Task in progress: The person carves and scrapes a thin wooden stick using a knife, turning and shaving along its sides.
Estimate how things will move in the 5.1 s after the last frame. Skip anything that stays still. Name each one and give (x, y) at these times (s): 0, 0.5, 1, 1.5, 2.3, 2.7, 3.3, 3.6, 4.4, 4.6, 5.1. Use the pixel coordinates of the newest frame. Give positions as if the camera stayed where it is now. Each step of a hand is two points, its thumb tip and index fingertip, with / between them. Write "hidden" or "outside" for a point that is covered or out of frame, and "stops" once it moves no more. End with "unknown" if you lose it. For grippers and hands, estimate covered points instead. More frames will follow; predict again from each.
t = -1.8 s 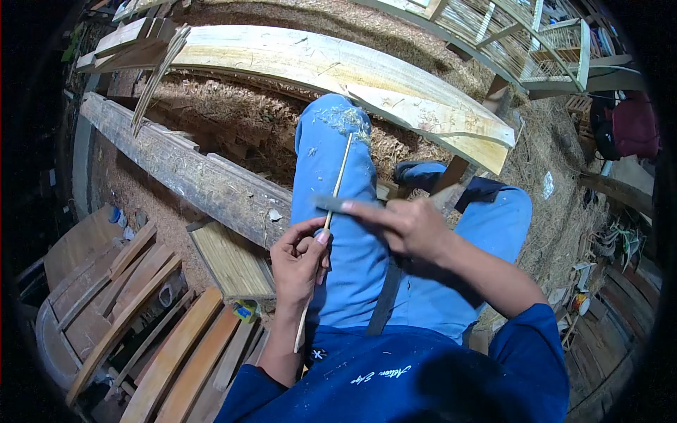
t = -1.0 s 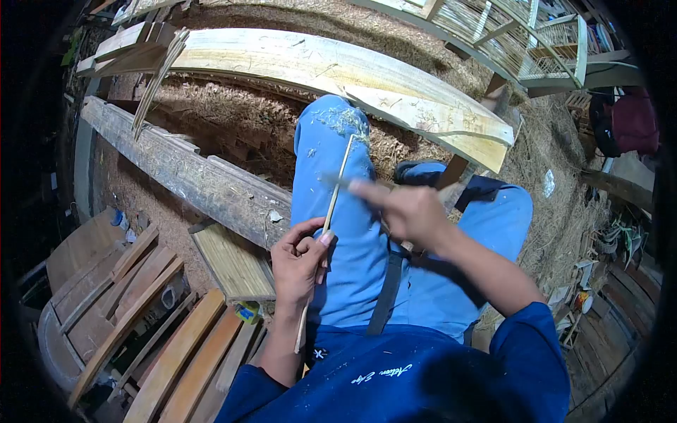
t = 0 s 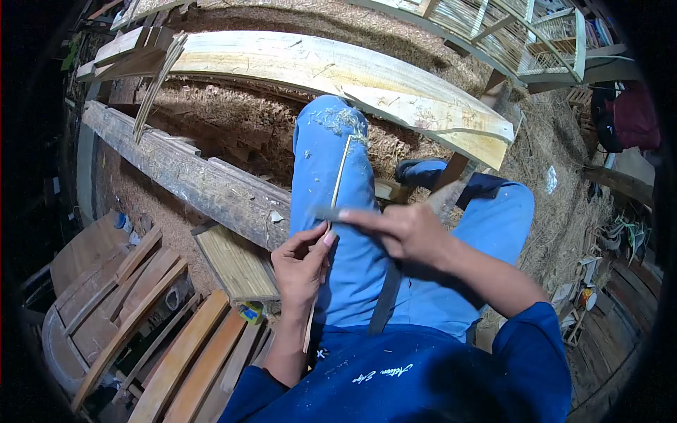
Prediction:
thin wooden stick: (328, 231) (327, 231) (328, 231) (331, 230) (325, 233) (334, 245) (371, 249) (353, 228) (323, 265) (321, 273) (322, 254)
knife with steel blade: (362, 222) (361, 220) (373, 189) (392, 142) (381, 170) (408, 134) (428, 156) (404, 170) (361, 205) stops
left hand: (329, 235)/(326, 225) (328, 236)/(324, 225) (330, 236)/(327, 226) (328, 235)/(327, 228) (322, 239)/(325, 231) (327, 250)/(330, 244) (373, 252)/(378, 232) (361, 215)/(361, 198) (328, 229)/(329, 218) (327, 240)/(329, 231) (328, 212)/(333, 203)
right hand: (377, 234)/(344, 214) (385, 225)/(349, 212) (385, 199)/(356, 178) (402, 159)/(392, 135) (399, 186)/(371, 158) (403, 144)/(390, 133) (404, 160)/(398, 158) (398, 184)/(389, 153) (373, 221)/(354, 192) stops

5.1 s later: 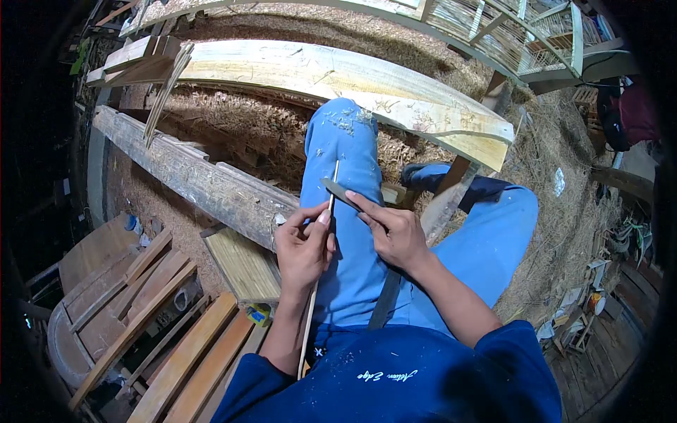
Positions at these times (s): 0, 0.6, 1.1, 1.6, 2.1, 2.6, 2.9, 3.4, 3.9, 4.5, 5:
thin wooden stick: (320, 254) (322, 251) (321, 272) (321, 251) (319, 269) (318, 262) (320, 262) (324, 264) (319, 267) stops
knife with steel blade: (360, 207) (359, 209) (360, 206) (361, 204) (362, 199) (360, 228) (361, 219) (372, 187) (362, 223) (380, 197) (366, 227)
left hand: (326, 213)/(331, 205) (330, 204)/(335, 198) (331, 238)/(330, 228) (332, 203)/(332, 193) (324, 231)/(329, 220) (323, 223)/(329, 212) (328, 226)/(330, 212) (332, 233)/(336, 222) (325, 225)/(333, 218) (327, 227)/(332, 220) (332, 232)/(331, 224)
right hand: (370, 219)/(352, 193) (367, 220)/(353, 196) (367, 217)/(352, 190) (367, 215)/(353, 188) (366, 208)/(355, 181) (369, 243)/(352, 217) (370, 233)/(354, 207) (382, 198)/(368, 176) (373, 234)/(355, 210) (382, 205)/(367, 182) (377, 236)/(357, 216)

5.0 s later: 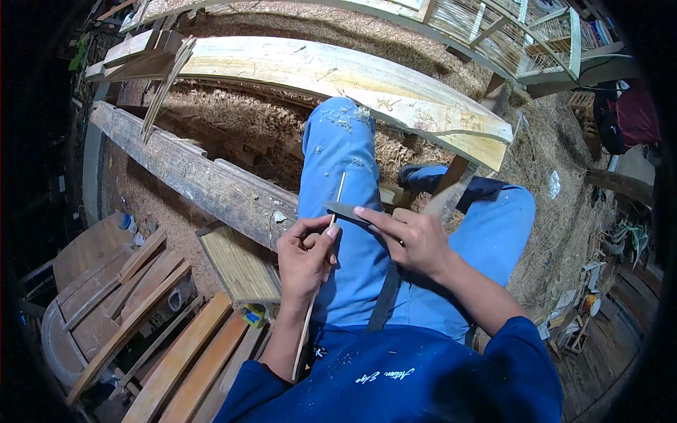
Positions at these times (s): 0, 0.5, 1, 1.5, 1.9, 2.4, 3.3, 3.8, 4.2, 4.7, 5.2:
knife with steel blade: (368, 222) (369, 214) (370, 211) (371, 213) (374, 202) (379, 194) (370, 216) (366, 226) (378, 203) (377, 206) (408, 189)
right hand: (379, 232)/(360, 211) (379, 218)/(362, 195) (380, 219)/(361, 201) (381, 222)/(362, 202) (380, 215)/(363, 190) (382, 206)/(370, 182) (378, 225)/(362, 203) (375, 235)/(355, 216) (382, 214)/(369, 189) (386, 219)/(366, 196) (402, 207)/(402, 166)

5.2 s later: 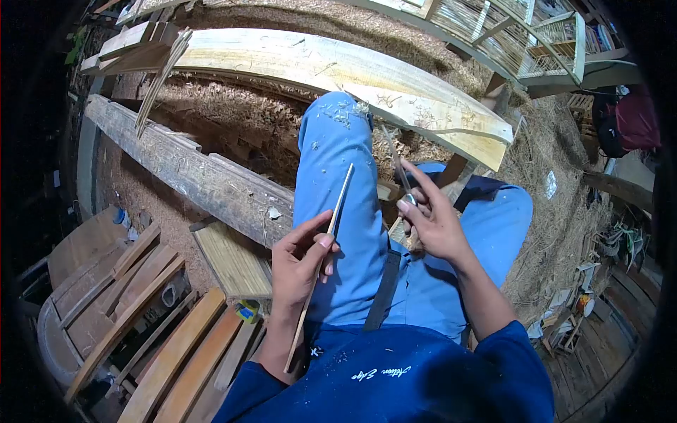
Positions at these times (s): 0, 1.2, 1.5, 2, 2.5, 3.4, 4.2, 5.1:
thin wooden stick: (320, 260) (330, 256) (329, 257) (330, 258) (329, 257) (329, 256) (328, 256) (327, 248)
knife with steel blade: (407, 188) (369, 245) (372, 245) (374, 247) (372, 246) (372, 243) (376, 238) (372, 235)
left hand: (330, 235)/(330, 214) (334, 246)/(332, 230) (333, 241)/(333, 238) (333, 242)/(333, 242) (328, 242)/(331, 240) (329, 238)/(333, 236) (329, 240)/(333, 236) (329, 231)/(329, 221)
right hand: (401, 206)/(401, 165) (380, 267)/(355, 242) (386, 270)/(355, 246) (387, 265)/(349, 249) (385, 264)/(349, 248) (387, 255)/(351, 236) (385, 256)/(349, 243) (388, 258)/(359, 235)

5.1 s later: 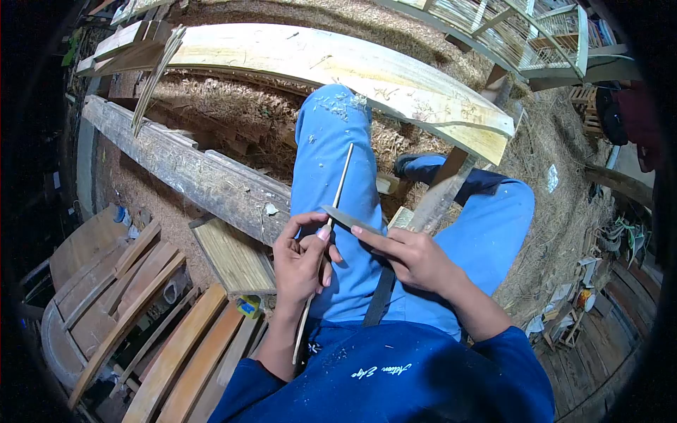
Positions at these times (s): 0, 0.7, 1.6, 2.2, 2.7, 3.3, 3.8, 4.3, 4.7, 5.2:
thin wooden stick: (324, 245) (321, 247) (319, 246) (319, 250) (320, 250) (332, 253) (375, 249) (405, 241) (405, 236) (402, 232)
knife with steel blade: (369, 232) (367, 235) (373, 195) (374, 193) (379, 179) (416, 160) (458, 173) (491, 192) (494, 192) (493, 199)
left hand: (325, 228)/(325, 217) (321, 233)/(325, 228) (327, 230)/(325, 223) (324, 232)/(324, 226) (324, 234)/(325, 227) (336, 247)/(334, 241) (372, 251)/(369, 234) (415, 229)/(419, 219) (416, 226)/(417, 221) (414, 222)/(412, 222)
right hand: (386, 255)/(355, 232) (382, 254)/(348, 240) (389, 219)/(359, 192) (387, 210)/(359, 186) (389, 208)/(357, 184) (404, 164)/(396, 164) (440, 165)/(427, 172) (472, 183)/(455, 182) (471, 182)/(462, 178) (465, 183)/(462, 182)

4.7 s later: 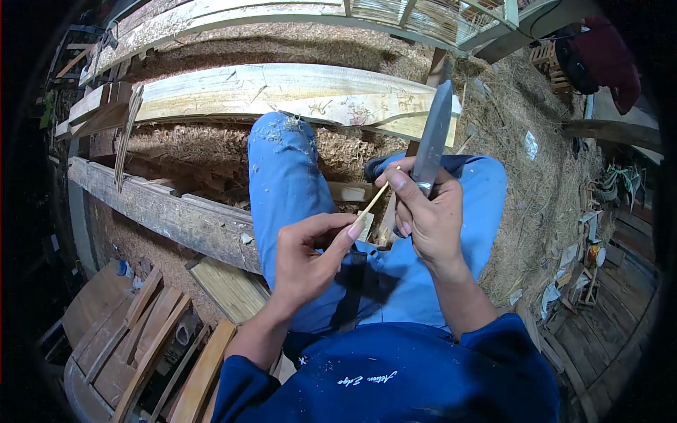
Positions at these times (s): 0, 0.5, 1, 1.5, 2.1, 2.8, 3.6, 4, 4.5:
thin wooden stick: (343, 239) (341, 236) (338, 235) (329, 234) (334, 231) (265, 233) (272, 250) stops
knife with steel blade: (424, 176) (425, 183) (422, 178) (421, 175) (412, 173) (334, 201) (320, 208) (311, 231) (321, 200)
left hand: (354, 227)/(357, 223) (354, 224)/(354, 225) (350, 223)/(361, 222) (341, 219)/(352, 208) (344, 222)/(356, 207) (267, 219)/(270, 207) (271, 258)/(270, 228) (271, 254)/(271, 226) (275, 257)/(274, 231)
right hand: (393, 172)/(387, 170) (389, 175)/(389, 174) (395, 170)/(386, 164) (397, 170)/(389, 168) (386, 169)/(382, 165) (331, 210)/(314, 177) (330, 224)/(298, 198) (325, 242)/(288, 222) (334, 214)/(300, 190)

